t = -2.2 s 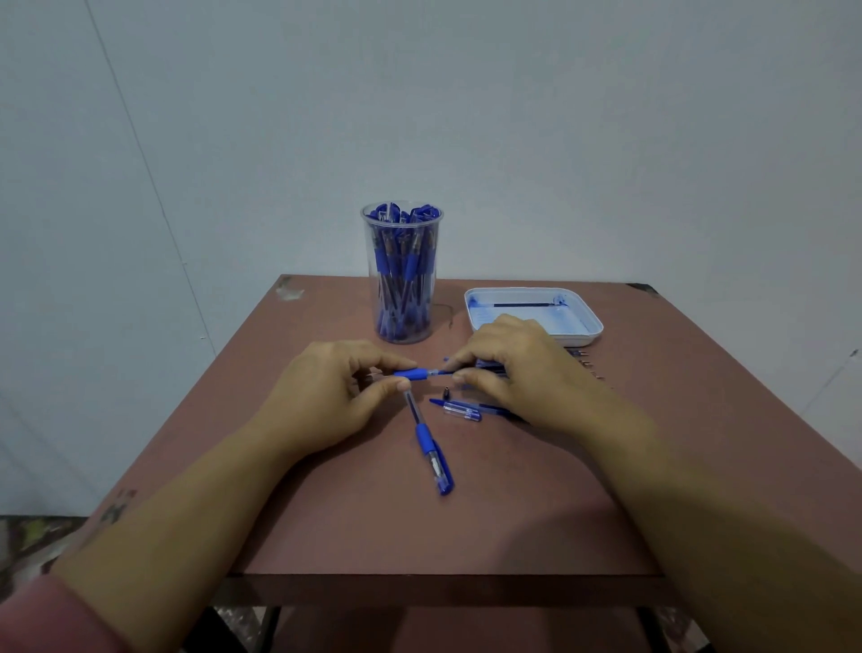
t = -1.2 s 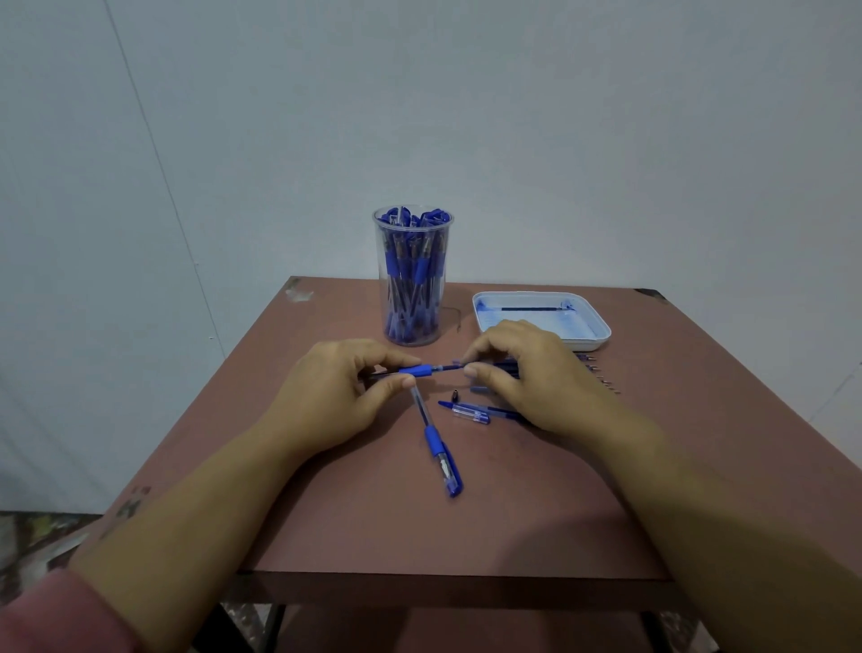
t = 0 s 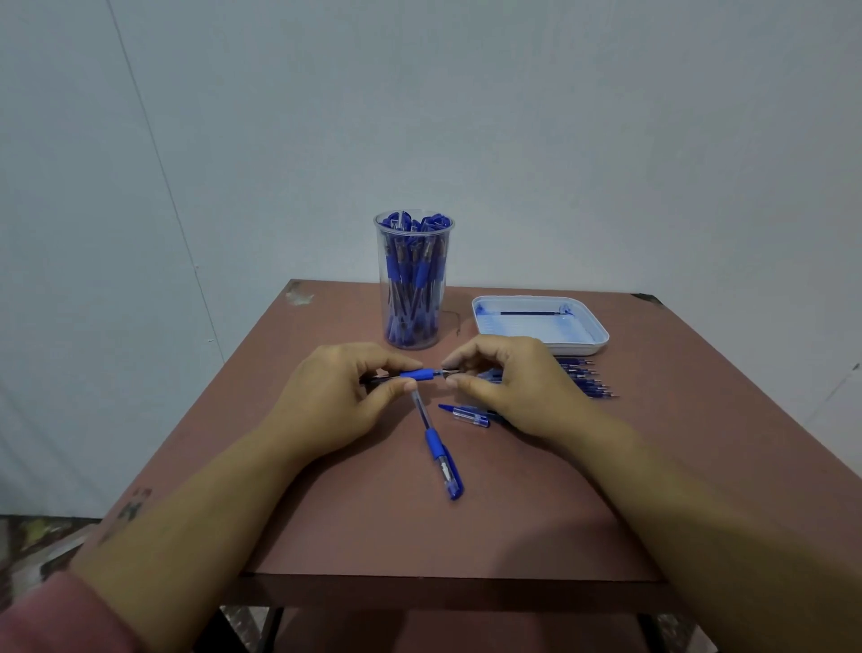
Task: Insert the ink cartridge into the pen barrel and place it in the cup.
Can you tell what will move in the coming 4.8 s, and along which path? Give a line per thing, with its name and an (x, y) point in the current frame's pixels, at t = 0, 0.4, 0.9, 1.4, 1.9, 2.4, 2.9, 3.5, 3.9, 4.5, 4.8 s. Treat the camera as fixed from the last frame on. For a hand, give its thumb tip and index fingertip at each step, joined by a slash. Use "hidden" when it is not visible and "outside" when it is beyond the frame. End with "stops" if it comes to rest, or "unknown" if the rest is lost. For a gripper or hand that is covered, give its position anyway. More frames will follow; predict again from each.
blue-grip pen barrel: (415, 374) (418, 377) (419, 376) (420, 376) (420, 376) (409, 367) (420, 380) (448, 341) (475, 205) (412, 245) hidden
clear pen cap with blue clip: (466, 413) (466, 413) (466, 413) (466, 413) (466, 413) (463, 381) (449, 378) (496, 328) (526, 201) (420, 202) hidden
left hand: (414, 380)/(423, 363) (415, 383)/(426, 366) (417, 383)/(428, 365) (418, 383)/(430, 362) (418, 383)/(427, 360) (406, 376)/(417, 355) (419, 385)/(428, 368) (414, 419)/(374, 347) (416, 433)/(388, 374) stops
right hand: (447, 379)/(441, 368) (443, 378)/(437, 368) (440, 389)/(434, 359) (445, 368)/(447, 373) (443, 375)/(445, 375) (467, 382)/(463, 379) (453, 378)/(446, 372) (494, 328)/(485, 322) (529, 201)/(516, 189) (427, 189)/(424, 188) (421, 210)/(414, 219)

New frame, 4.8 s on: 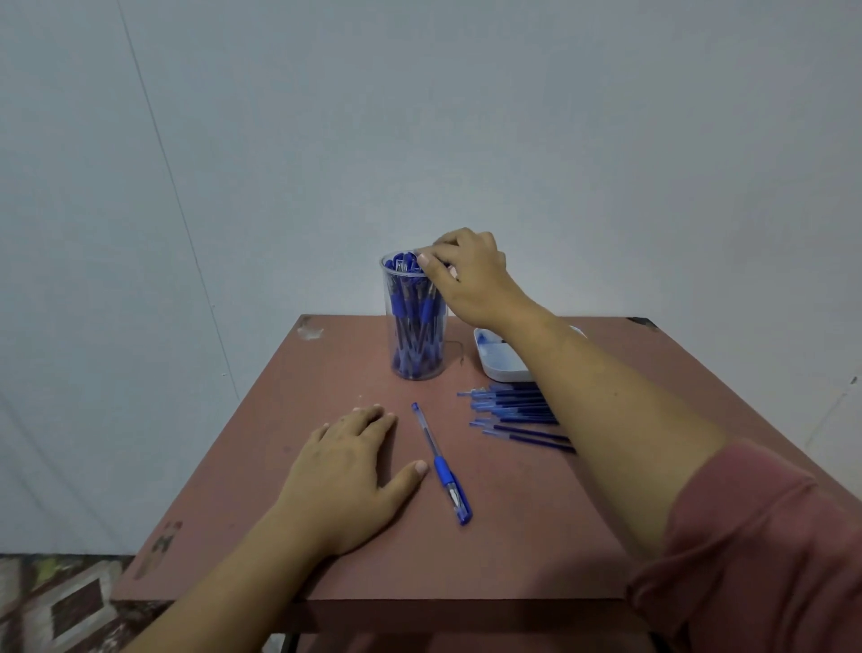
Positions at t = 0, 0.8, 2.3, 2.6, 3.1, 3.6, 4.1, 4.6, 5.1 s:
blue-grip pen barrel: (440, 464) (445, 447) (422, 394) (419, 395) (428, 401) (428, 403) (428, 402) (427, 404) (419, 395)
clear pen cap with blue clip: (459, 504) (482, 464) (478, 385) (460, 437) stops
small metal pen tip: hidden hidden (451, 387) (449, 391) (457, 397) (457, 400) (458, 401) (456, 402) (473, 391)
left hand: (421, 462)/(398, 402) (419, 455)/(393, 405) (425, 401)/(443, 381) (427, 406)/(433, 383) (436, 408)/(445, 384) (435, 409)/(443, 389) (434, 408)/(443, 388) (433, 409)/(442, 389) (424, 401)/(431, 384)
right hand: (424, 253)/(417, 259) (464, 459)/(468, 455) (493, 379)/(484, 374) (465, 433)/(461, 429) (464, 391)/(460, 393) (456, 397)/(454, 399) (453, 406)/(453, 391) (455, 403)/(454, 398) (473, 395)/(464, 389)

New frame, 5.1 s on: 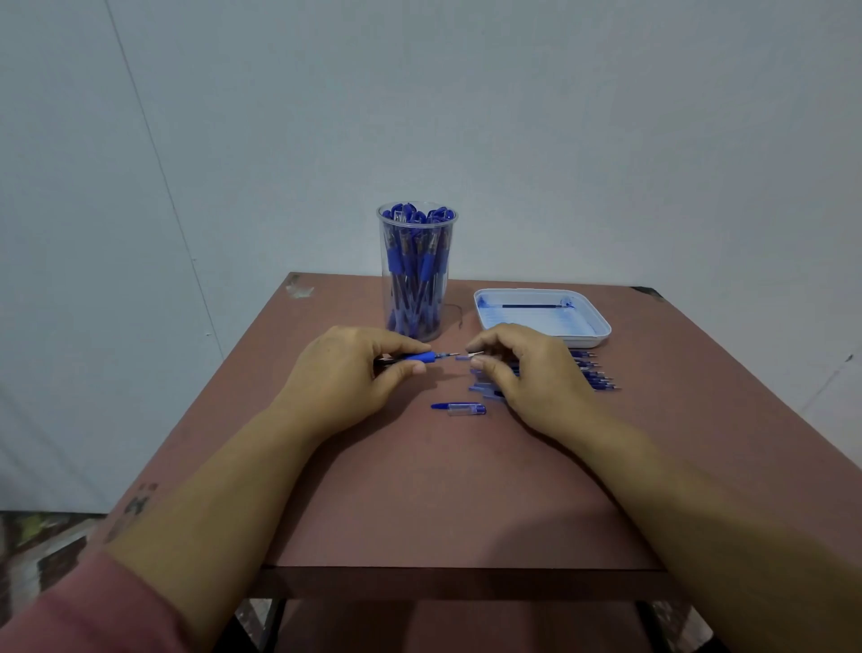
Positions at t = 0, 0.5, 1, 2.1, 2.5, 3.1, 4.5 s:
small metal pen tip: (474, 354) (458, 393) stops
blue ink cartridge: (411, 358) (408, 359) (440, 357) (506, 355) (515, 358) stops
right hand: (474, 358)/(465, 351) (464, 373)/(448, 376) (482, 355)/(473, 351) (499, 357)/(484, 349) (515, 364)/(502, 361) (512, 362)/(503, 356) (507, 306)/(506, 307)

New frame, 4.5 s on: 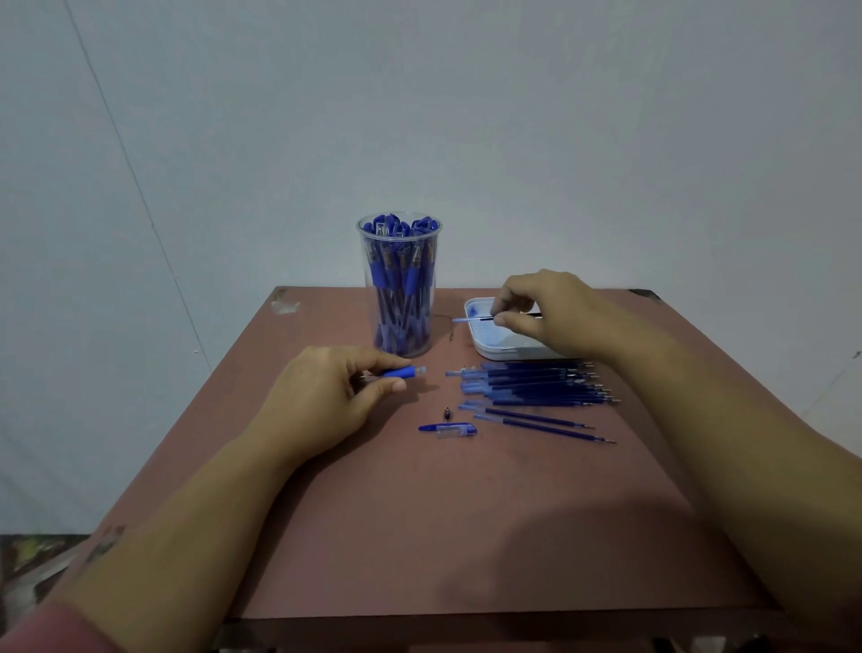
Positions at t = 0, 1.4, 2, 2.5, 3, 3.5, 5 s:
blue-grip pen barrel: (395, 373) (394, 374) (406, 385) (400, 377) (388, 371) (406, 382) (410, 382)
small metal pen tip: (447, 413) (447, 413) (447, 413) (447, 413) (455, 369) (442, 381) (441, 381)
blue ink cartridge: (505, 316) (476, 378) (457, 385) (399, 379) (382, 373) hidden hidden
left hand: (399, 379)/(409, 360) (400, 383)/(412, 364) (414, 392)/(425, 373) (406, 384)/(415, 364) (396, 378)/(406, 359) (415, 389)/(426, 367) (418, 389)/(428, 367)
right hand: (496, 318)/(496, 319) (476, 378)/(472, 379) (458, 387)/(437, 372) (458, 379)/(435, 356) (458, 367)/(450, 367) (440, 388)/(432, 375) (439, 375)/(438, 378)

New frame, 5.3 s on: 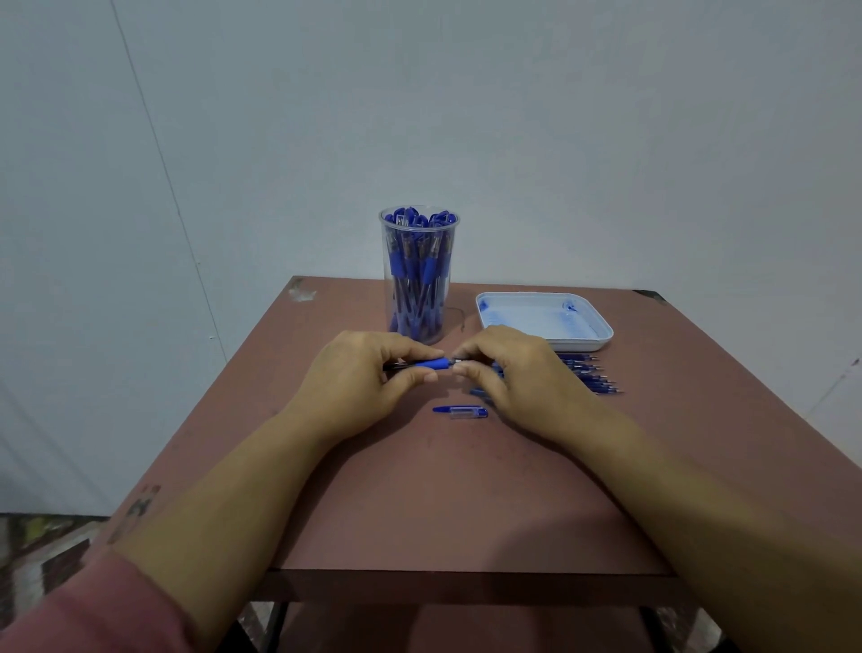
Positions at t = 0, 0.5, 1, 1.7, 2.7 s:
blue-grip pen barrel: (427, 364) (409, 355) (427, 365) (468, 334) (419, 260)
clear pen cap with blue clip: (463, 411) (476, 365) (457, 362) (509, 308) hidden
small metal pen tip: (457, 362) (442, 352) hidden hidden hidden
left hand: (434, 371)/(443, 352) (414, 365)/(423, 345) (432, 374)/(443, 353) (437, 420)/(403, 357) (432, 423)/(405, 365)
right hand: (454, 361)/(454, 357) (476, 368)/(471, 363) (462, 364)/(454, 355) (509, 304)/(501, 295) (419, 211)/(416, 199)

